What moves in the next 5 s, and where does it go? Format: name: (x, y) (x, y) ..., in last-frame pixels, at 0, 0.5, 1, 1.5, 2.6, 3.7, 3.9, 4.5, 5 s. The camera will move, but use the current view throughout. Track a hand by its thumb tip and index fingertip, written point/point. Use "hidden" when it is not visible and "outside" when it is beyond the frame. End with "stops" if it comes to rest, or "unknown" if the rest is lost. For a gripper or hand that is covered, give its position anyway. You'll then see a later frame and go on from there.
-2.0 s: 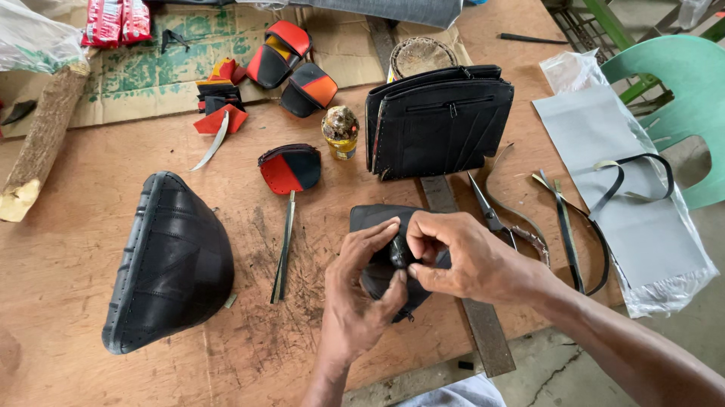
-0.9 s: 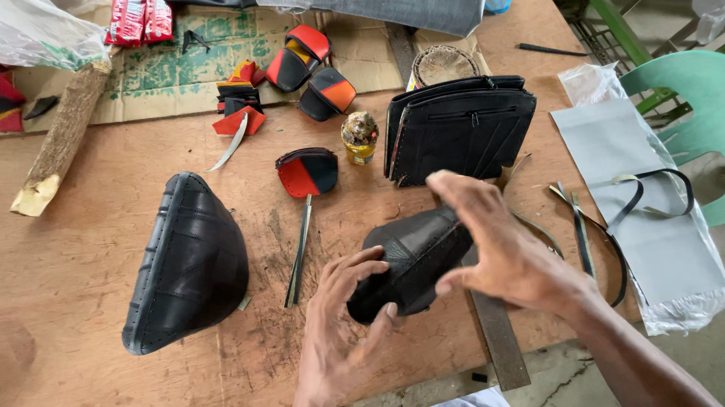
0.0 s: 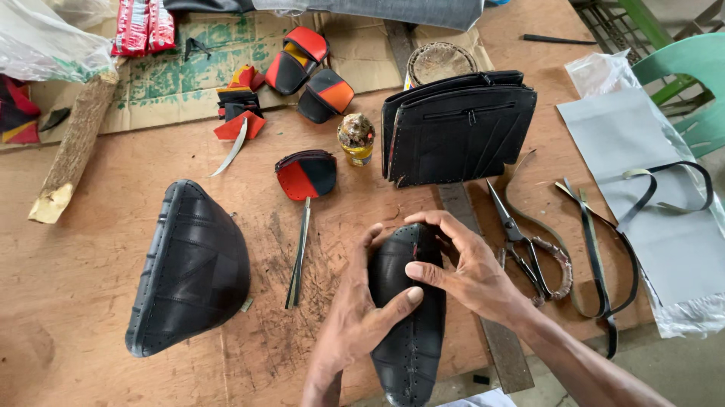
black leather zip pouch: (408, 311) (424, 317) (432, 274) (453, 261) (453, 261) (453, 261) (453, 261) (411, 289) (369, 274)
long black leather strip with pale underside: (555, 240) (555, 240) (555, 240) hidden (544, 204) (540, 264) (534, 270) (502, 263) (491, 243)
left hand: (418, 296)/(377, 227) (427, 286)/(399, 246) (431, 230)/(401, 197) (597, 311)/(594, 294) (561, 285)/(524, 261) (457, 288)/(435, 259) (387, 243)/(367, 215) (413, 300)/(395, 229) (429, 270)/(403, 217)
right hand: (408, 273)/(407, 225) (419, 256)/(401, 236) (448, 235)/(440, 202) (507, 203)/(519, 186) (556, 213)/(556, 213) (521, 192)/(513, 216) (498, 203)/(488, 221) (468, 226)/(456, 226) (462, 257)/(449, 243)

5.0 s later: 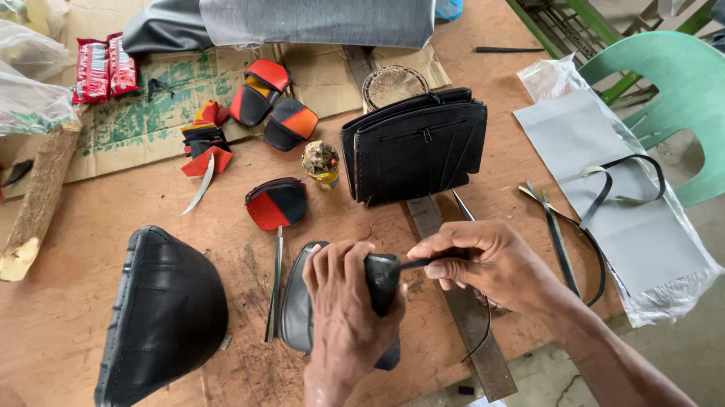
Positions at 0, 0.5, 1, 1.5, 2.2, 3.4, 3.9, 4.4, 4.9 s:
black leather zip pouch: (340, 303) (340, 308) (334, 314) (332, 315) (328, 322) (349, 273) (344, 271) (347, 266) (358, 266)
long black leather strip with pale underside: (459, 258) (451, 257) (442, 261) (434, 265) (441, 276) (435, 290) (415, 291) (390, 298) (421, 299)
left hand: (402, 290)/(370, 242) (409, 286)/(367, 244) (412, 286)/(367, 243) (410, 286)/(368, 246) (382, 298)/(368, 254) (390, 292)/(388, 252) (384, 290)/(386, 249) (385, 313)/(386, 265) (391, 318)/(387, 280)
right hand: (432, 274)/(419, 261) (417, 270)/(408, 256) (405, 285)/(406, 270) (402, 284)/(408, 269) (406, 298)/(414, 282) (411, 296)/(420, 285) (427, 305)/(439, 297) (413, 310)/(407, 294) (397, 301)/(413, 287)

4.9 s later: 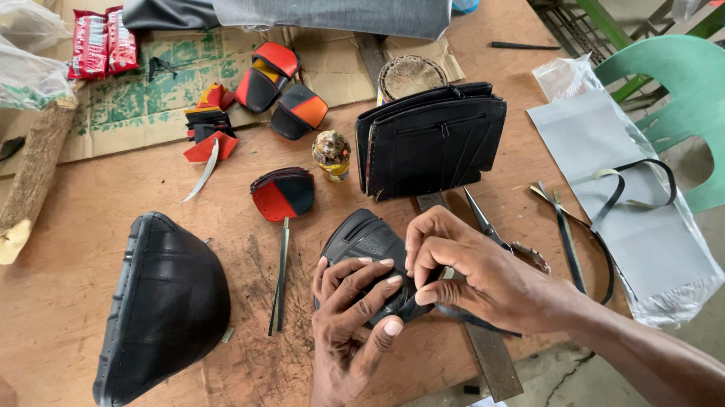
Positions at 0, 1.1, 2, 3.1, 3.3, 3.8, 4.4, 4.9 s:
black leather zip pouch: (372, 266) (362, 269) (363, 271) (366, 283) (362, 287) (379, 288) (458, 304) (454, 321)
long black leather strip with pale underside: (444, 303) (409, 320) (400, 323) (440, 309) (425, 305) (452, 314) (435, 332) (422, 346)
left hand: (405, 321)/(400, 281) (404, 324)/(398, 290) (403, 329)/(396, 288) (390, 346)/(379, 309) (385, 355)/(351, 306) (402, 349)/(397, 319) (391, 260)/(409, 228) (395, 267)/(411, 229)
right hand: (415, 304)/(430, 290) (420, 336)/(429, 320) (423, 331)/(436, 322) (393, 306)/(404, 297) (392, 314)/(405, 303) (403, 223)/(401, 219) (448, 319)/(435, 297) (461, 337)/(448, 318)

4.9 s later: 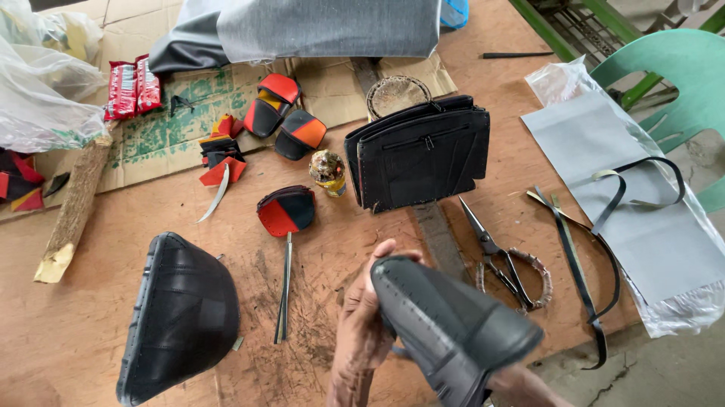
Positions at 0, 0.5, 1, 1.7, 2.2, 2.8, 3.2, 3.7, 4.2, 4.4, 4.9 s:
black leather zip pouch: (453, 330) (448, 342) (445, 340) (449, 344) (449, 347) (445, 353) (442, 340) (447, 339) (384, 334) (386, 329) (394, 337)
long black leather strip with pale underside: (399, 353) hidden hidden hidden hidden (373, 357) (363, 367) (351, 378) (340, 390) (336, 386) (342, 401)
scissors with wrapped handles: (496, 253) (496, 253) (496, 253) (496, 253) (496, 253) (496, 253) (496, 253) (496, 253) (486, 252) (491, 256) (521, 329)
left hand: (370, 277)/(391, 241) (359, 292)/(395, 271) (350, 285)/(391, 260) (355, 290)/(393, 266) (336, 298)/(401, 286) (381, 272)/(408, 263) (370, 315)/(394, 268) (413, 361)/(421, 279) (386, 311)/(356, 276) (388, 306)/(356, 271) (400, 326)/(360, 262)
right hand: (472, 348)/(460, 328) (433, 358)/(421, 333) (421, 361)/(409, 336) (435, 358)/(422, 335) (444, 358)/(432, 335) (437, 359)/(424, 338) (423, 354)/(411, 332) (411, 347)/(400, 327) (482, 294)/(495, 274) (501, 295)/(515, 285) (532, 357)/(525, 335)

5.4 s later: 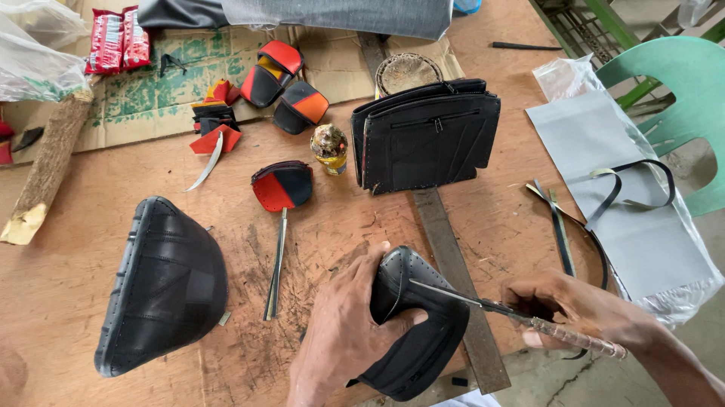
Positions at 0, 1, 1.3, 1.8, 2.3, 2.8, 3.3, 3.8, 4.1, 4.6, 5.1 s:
black leather zip pouch: (413, 324) (406, 316) (388, 290) (402, 288) (366, 297) (384, 290) (355, 296) (348, 299) (345, 299) (337, 299) (337, 303)
long black leather strip with pale underside: (352, 382) (353, 381) (388, 342) (440, 283) (495, 330) (475, 345) (470, 310) (457, 308) (445, 308) (439, 309) (437, 317)
scissors with wrapped handles: (521, 318) (525, 268) (498, 232) (489, 220) stops
left hand: (421, 320)/(383, 246) (414, 304)/(373, 242) (402, 276)/(342, 212) (407, 300)/(365, 224) (430, 342)/(430, 271) (372, 261)/(337, 225) (408, 299)/(388, 248) (411, 289)/(385, 238) (412, 291)/(383, 238) stops
right hand: (526, 342)/(529, 325) (529, 286)/(525, 275) (501, 248)/(506, 224) (401, 285)/(405, 262) (534, 263)/(520, 261) (414, 261)/(412, 259) (453, 256)/(448, 247) (436, 272)/(427, 260) (413, 274)/(405, 250) (409, 268)/(402, 246) (401, 276)/(407, 255)

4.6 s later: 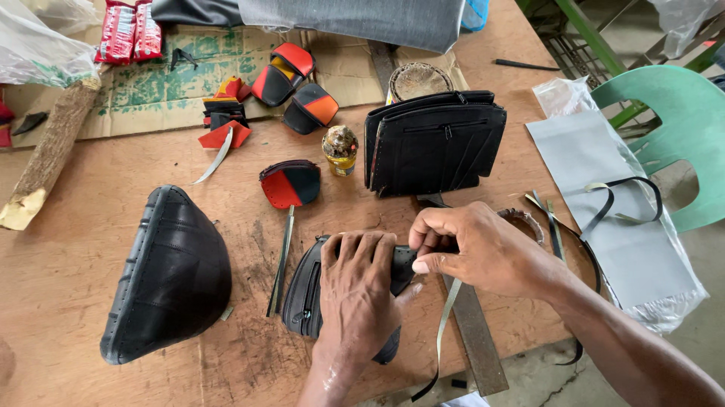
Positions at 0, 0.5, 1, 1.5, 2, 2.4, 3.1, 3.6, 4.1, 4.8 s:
black leather zip pouch: (346, 294) (345, 298) (348, 312) (358, 308) (382, 284) (367, 275) (365, 272) (367, 275) (373, 275) (370, 285)
long black leather strip with pale underside: (449, 305) (445, 313) (445, 317) (440, 289) (464, 299) (439, 310) (426, 306) (417, 304) (424, 305) (416, 313)
left hand: (421, 289)/(391, 239) (420, 291)/(390, 239) (397, 289)/(384, 247) (400, 290)/(395, 262) (409, 317)/(405, 270) (413, 308)/(407, 264) (412, 309)/(409, 266) (403, 319)/(402, 280) (397, 327)/(398, 292) (386, 347)/(367, 270)
right hand: (420, 264)/(413, 244) (411, 272)/(416, 253) (415, 305)/(412, 268) (433, 272)/(436, 275) (437, 290)/(441, 293) (442, 331)/(452, 319) (456, 340)/(421, 300) (428, 311)/(416, 301) (414, 299)/(433, 296) (407, 319)/(423, 317)

